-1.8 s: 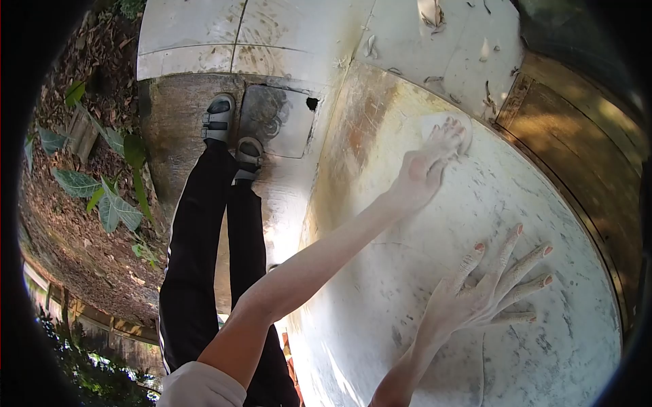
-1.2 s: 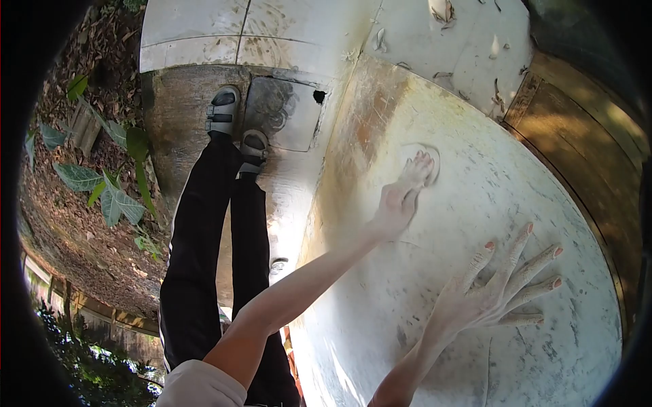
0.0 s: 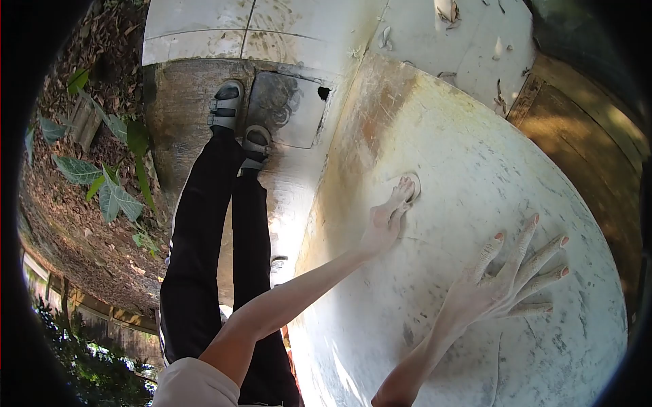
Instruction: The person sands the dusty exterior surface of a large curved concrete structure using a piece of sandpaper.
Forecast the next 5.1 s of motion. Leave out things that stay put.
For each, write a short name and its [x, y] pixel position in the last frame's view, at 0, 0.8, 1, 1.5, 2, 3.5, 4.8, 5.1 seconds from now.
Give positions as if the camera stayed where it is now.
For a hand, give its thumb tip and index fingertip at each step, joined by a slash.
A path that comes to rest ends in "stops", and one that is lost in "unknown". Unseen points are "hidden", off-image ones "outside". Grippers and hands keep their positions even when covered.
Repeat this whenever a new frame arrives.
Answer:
dusty folded piece of sandpaper: [405, 189] [389, 112] [434, 178] [436, 123] [426, 87] [423, 136] [391, 113] [413, 204]
left hand: [404, 207]/[406, 186] [399, 122]/[398, 123] [436, 200]/[442, 178] [445, 142]/[443, 123] [439, 102]/[436, 89] [428, 153]/[428, 136] [399, 127]/[398, 114] [418, 216]/[420, 192]

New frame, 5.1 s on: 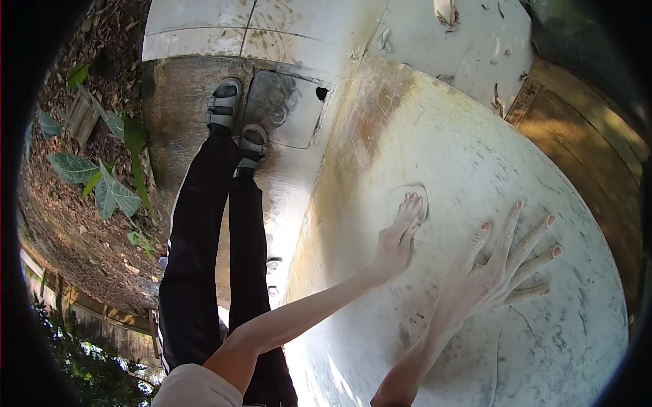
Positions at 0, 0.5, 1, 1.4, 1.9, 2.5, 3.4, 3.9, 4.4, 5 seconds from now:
dusty folded piece of sandpaper: [410, 203] [407, 158] [407, 120] [432, 80] [422, 83] [415, 140] [411, 125] [409, 96] [439, 85] [408, 103]
left hand: [415, 216]/[417, 192] [410, 177]/[411, 158] [419, 130]/[416, 116] [446, 95]/[443, 84] [432, 98]/[430, 88] [420, 156]/[419, 140] [418, 140]/[414, 129] [420, 117]/[418, 103] [447, 103]/[447, 87] [416, 115]/[414, 102]
right hand: [490, 222]/[518, 203] [488, 223]/[514, 200] [494, 226]/[516, 201] [523, 261]/[553, 239] [520, 256]/[546, 230] [516, 246]/[540, 226] unknown

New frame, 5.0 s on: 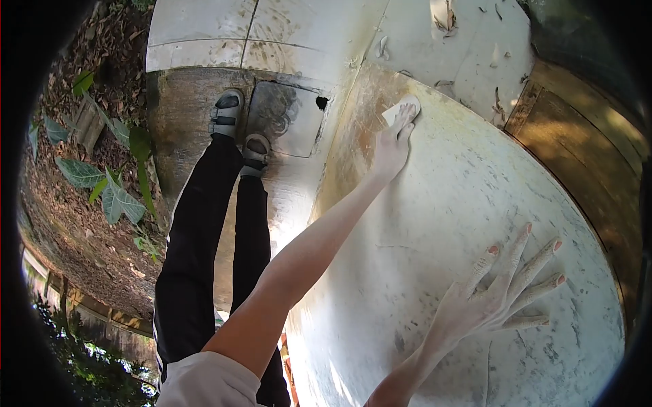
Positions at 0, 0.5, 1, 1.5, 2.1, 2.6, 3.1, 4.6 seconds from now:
dusty folded piece of sandpaper: [402, 112] [370, 186] [358, 203] [402, 194] [429, 194] [429, 121] [448, 105] [561, 400]
left hand: [410, 124]/[409, 110] [375, 200]/[376, 185] [363, 213]/[363, 202] [405, 213]/[410, 191] [432, 219]/[434, 191] [436, 139]/[429, 126] [458, 126]/[449, 120] [540, 406]/[570, 397]

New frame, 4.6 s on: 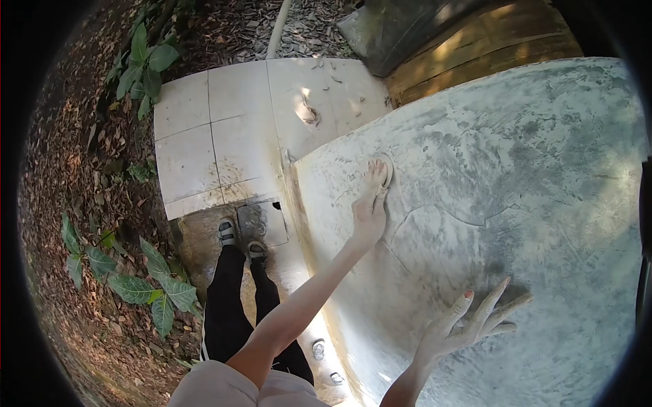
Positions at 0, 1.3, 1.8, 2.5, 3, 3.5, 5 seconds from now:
dusty folded piece of sandpaper: [378, 173] [420, 137] [572, 223] [601, 270] [524, 402] [448, 386] [393, 337]
left hand: [382, 190]/[383, 166] [420, 163]/[430, 135] [550, 239]/[585, 240] [566, 271]/[588, 282] [570, 297]/[589, 301] [560, 310]/[582, 318] [443, 344]/[447, 360]
right hand: [471, 291]/[506, 279] [548, 311]/[574, 303] [540, 325]/[575, 312] [575, 306]/[615, 295] [519, 386]/[525, 401] [451, 379]/[447, 383] [400, 334]/[394, 337]

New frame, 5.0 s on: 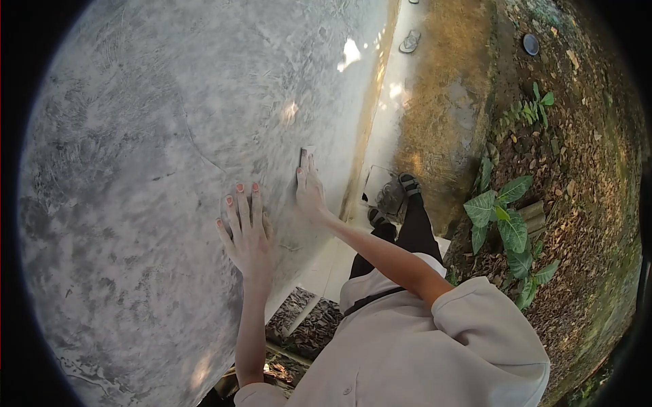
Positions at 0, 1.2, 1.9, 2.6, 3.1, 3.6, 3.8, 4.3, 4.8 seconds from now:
dusty folded piece of sandpaper: [308, 160] [310, 215] [328, 196] [330, 205] [335, 216] [334, 217] [320, 244] [321, 247] [319, 254]
left hand: [259, 216]/[255, 186] [292, 252]/[290, 225] [296, 238]/[302, 214] [304, 243]/[309, 223] [309, 248]/[315, 229] [315, 243]/[321, 225] stops
right hand: [299, 169]/[308, 149] [303, 221]/[309, 206] [326, 198]/[328, 196] [327, 210]/[331, 202] [331, 220]/[333, 215] [330, 221]/[331, 218] [315, 252]/[319, 243] [318, 250]/[320, 243] [317, 255]/[320, 249]

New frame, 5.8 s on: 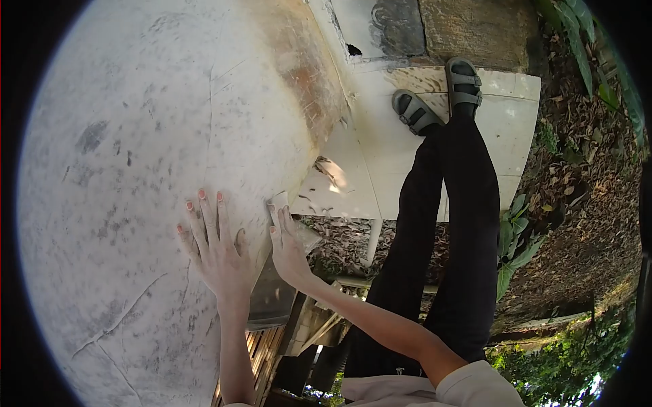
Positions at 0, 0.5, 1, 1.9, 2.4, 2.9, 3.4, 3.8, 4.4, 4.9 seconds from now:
dusty folded piece of sandpaper: [285, 217] [280, 221] [283, 219] [282, 180] [286, 167] [286, 174] [284, 160] [293, 111] [279, 103] [287, 91]
left hand: [239, 234]/[219, 192] [241, 232]/[220, 190] [243, 223]/[223, 180] [243, 222]/[223, 181] [240, 222]/[220, 180] [240, 225]/[222, 182] [239, 226]/[222, 185] [236, 225]/[222, 183] [236, 212]/[215, 169] [233, 193]/[216, 150]
right hand: [273, 227]/[277, 205] [269, 231]/[276, 210] [268, 234]/[277, 212] [278, 185]/[284, 169] [278, 184]/[286, 166] [279, 196]/[285, 174] [276, 179]/[285, 159] [282, 126]/[293, 117] [270, 121]/[277, 110] [279, 104]/[280, 102]

